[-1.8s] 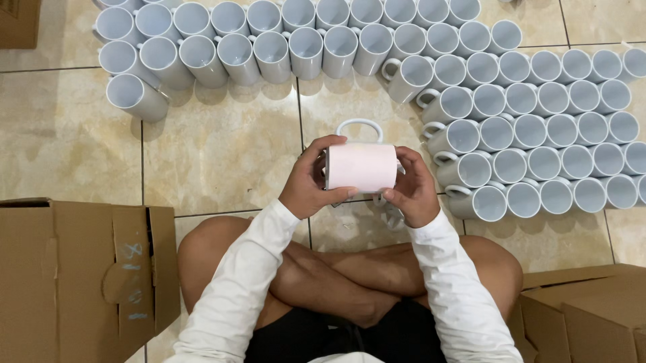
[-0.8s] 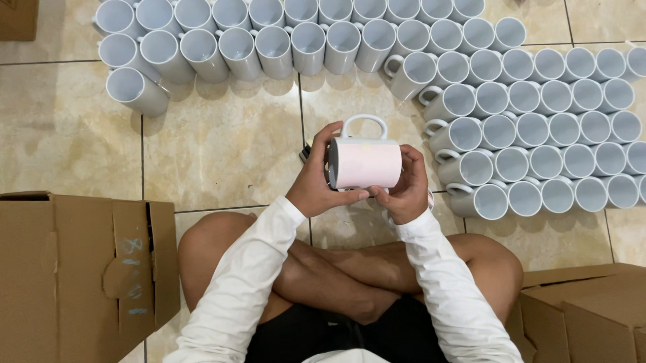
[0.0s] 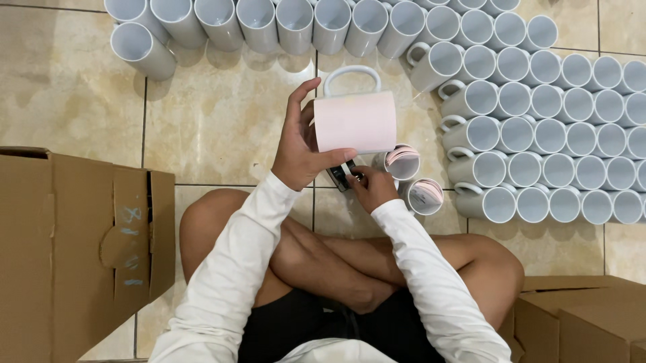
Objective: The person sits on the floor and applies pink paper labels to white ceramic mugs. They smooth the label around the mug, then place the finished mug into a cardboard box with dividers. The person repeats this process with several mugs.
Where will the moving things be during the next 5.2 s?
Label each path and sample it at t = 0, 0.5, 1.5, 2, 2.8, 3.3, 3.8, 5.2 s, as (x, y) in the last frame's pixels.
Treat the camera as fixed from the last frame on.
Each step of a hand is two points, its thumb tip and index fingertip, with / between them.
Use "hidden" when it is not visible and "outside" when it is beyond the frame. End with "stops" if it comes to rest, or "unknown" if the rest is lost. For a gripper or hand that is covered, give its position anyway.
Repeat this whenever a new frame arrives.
white ceramic mug: (355, 123) (359, 128) (351, 119) (354, 118) (377, 133) stops
pink paper label: (355, 123) (359, 128) (351, 119) (355, 119) (382, 138) stops
left hand: (352, 154)/(317, 83) (353, 161)/(317, 83) (349, 155)/(308, 79) (356, 153)/(310, 83) (379, 168)/(337, 105) (382, 171)/(347, 112) stops
right hand: (349, 179)/(351, 173) (353, 177)/(354, 177) (360, 193)/(370, 183) (378, 169)/(379, 163) (389, 166)/(423, 158) (389, 163)/(420, 156) (397, 161)/(417, 148) (389, 168)/(390, 161)

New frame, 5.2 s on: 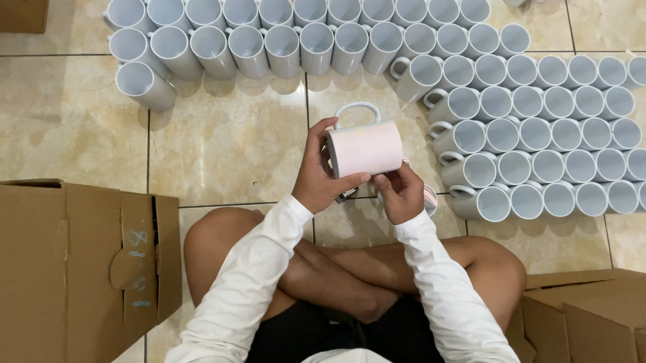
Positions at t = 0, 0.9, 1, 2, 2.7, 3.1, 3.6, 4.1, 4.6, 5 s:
white ceramic mug: (364, 148) (367, 150) (366, 151) (377, 150) (352, 164) (375, 164) (366, 178) stops
pink paper label: hidden hidden hidden hidden hidden hidden (422, 196) (419, 199) (420, 199) (432, 174)
left hand: (366, 177)/(334, 123) (371, 176)/(338, 122) (371, 178)/(337, 121) (363, 172)/(359, 166) (330, 146)/(338, 166) (368, 182)/(368, 184) (364, 164)/(367, 168) (368, 172)/(368, 167) (369, 171)/(368, 168) (363, 159)/(367, 164)
right hand: (378, 176)/(379, 170) (379, 172)/(385, 159) (375, 175)/(384, 160) (378, 179)/(389, 169) (359, 189)/(378, 168) (390, 189)/(403, 172) (423, 188)/(434, 179) (424, 197)/(428, 191) (430, 197)/(430, 191) (437, 167)/(448, 157)

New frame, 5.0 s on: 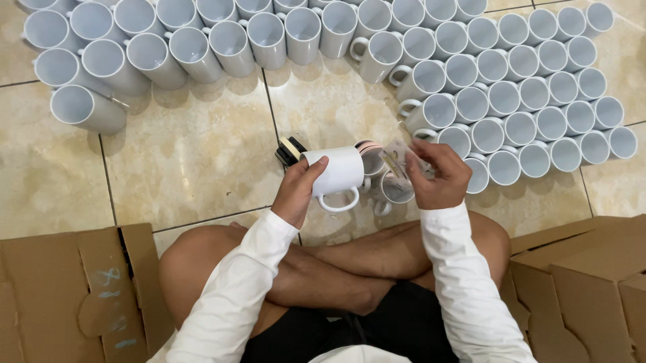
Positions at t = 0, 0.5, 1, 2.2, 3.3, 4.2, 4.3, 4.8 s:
white ceramic mug: (333, 170) (315, 165) (326, 165) (344, 168) (340, 174) stops
pink paper label: (402, 161) (329, 148) (330, 164) (350, 173) (341, 175) stops
left hand: (328, 157)/(334, 161) (308, 153)/(315, 153) (315, 158)/(325, 158) (327, 180)/(301, 140) (332, 203)/(316, 142) (330, 205)/(318, 152) stops
right hand: (406, 154)/(415, 141) (308, 174)/(316, 155) (332, 175)/(337, 157) (347, 199)/(367, 169) (354, 202)/(367, 169) (354, 198)/(357, 162) stops

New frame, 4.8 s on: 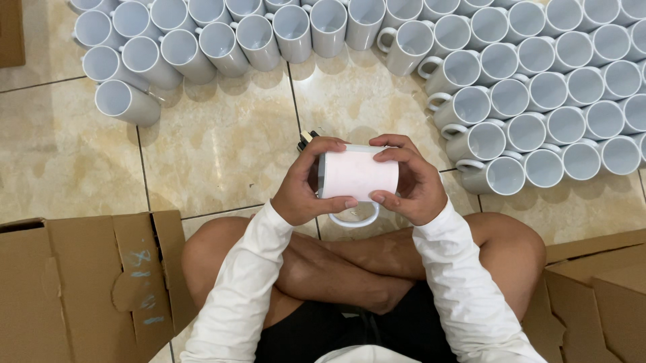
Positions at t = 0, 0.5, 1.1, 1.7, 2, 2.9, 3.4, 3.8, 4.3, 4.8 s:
white ceramic mug: (358, 173) (358, 175) (358, 176) (357, 177) (357, 176) (357, 176) (345, 175) (346, 176) (354, 178) (356, 179)
pink paper label: (360, 176) (360, 178) (361, 179) (361, 180) (362, 179) (359, 180) (345, 172) (347, 176) (359, 182) (362, 183)
left hand: (352, 203)/(339, 150) (354, 204)/(342, 154) (353, 206)/(341, 155) (352, 203)/(341, 154) (351, 205)/(341, 150) (352, 203)/(339, 157) (338, 191)/(327, 143) (340, 200)/(327, 149) (352, 214)/(339, 160) (351, 222)/(339, 158)
right hand: (371, 197)/(376, 160) (372, 200)/(377, 162) (372, 200)/(377, 163) (372, 200)/(377, 163) (373, 200)/(378, 162) (373, 204)/(376, 162) (385, 218)/(387, 145) (388, 219)/(389, 147) (372, 205)/(375, 170) (374, 207)/(378, 169)

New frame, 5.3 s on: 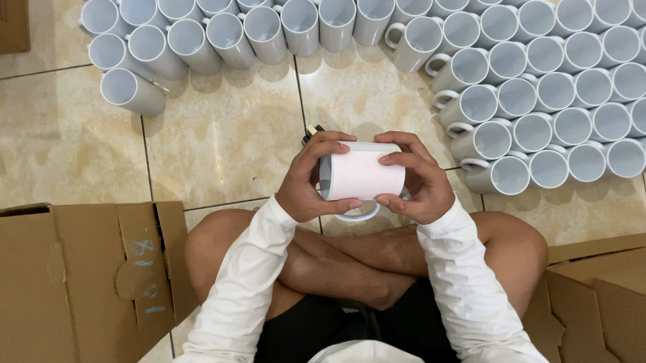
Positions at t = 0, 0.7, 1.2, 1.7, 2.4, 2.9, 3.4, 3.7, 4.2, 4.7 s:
white ceramic mug: (362, 170) (361, 171) (296, 132) (289, 131) (295, 132) (293, 137) (330, 156) (353, 165) (358, 171) (358, 174)
pink paper label: (367, 174) (365, 174) (296, 129) (292, 127) (301, 130) (299, 136) (345, 159) (365, 168) (371, 173) (371, 176)
left hand: (358, 205)/(345, 151) (359, 201)/(344, 152) (302, 161)/(265, 114) (294, 155)/(258, 113) (301, 158)/(271, 113) (302, 165)/(267, 119) (340, 186)/(330, 145) (358, 192)/(359, 158) (363, 196)/(369, 164) (358, 201)/(368, 174)
right hand: (378, 199)/(383, 163) (376, 200)/(381, 161) (362, 170)/(362, 156) (349, 177)/(350, 174) (355, 183)/(365, 175) (360, 193)/(369, 183) (412, 151)/(414, 144) (395, 157)/(394, 160) (384, 159)/(382, 162) (378, 165)/(386, 136)

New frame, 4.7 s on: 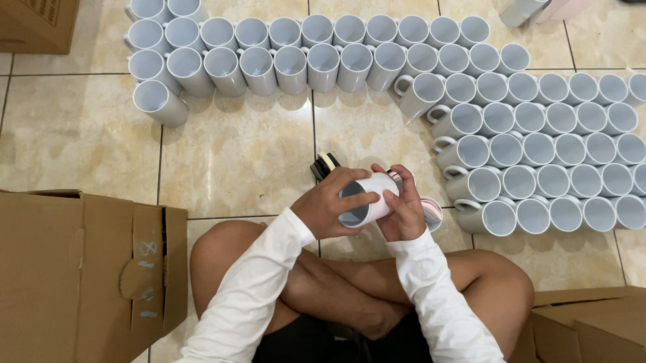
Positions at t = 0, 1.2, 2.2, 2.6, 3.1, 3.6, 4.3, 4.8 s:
white ceramic mug: (367, 199) (353, 177) (332, 167) (329, 164) (330, 163) (341, 162) (360, 172) (360, 174)
pink paper label: (380, 202) (363, 180) (342, 165) (339, 162) (340, 161) (351, 159) (369, 174) (370, 174)
left hand: (366, 223)/(379, 198) (357, 203)/(352, 165) (339, 185)/(326, 147) (338, 181)/(320, 143) (336, 180)/(316, 143) (352, 180)/(328, 145) (368, 194)/(352, 158) (370, 196)/(351, 160)
right hand: (386, 192)/(394, 168) (390, 191)/(394, 162) (357, 206)/(358, 204) (361, 210)/(372, 206) (363, 215)/(373, 202) (378, 190)/(379, 183) (373, 190)/(394, 183) (375, 189)/(391, 187)

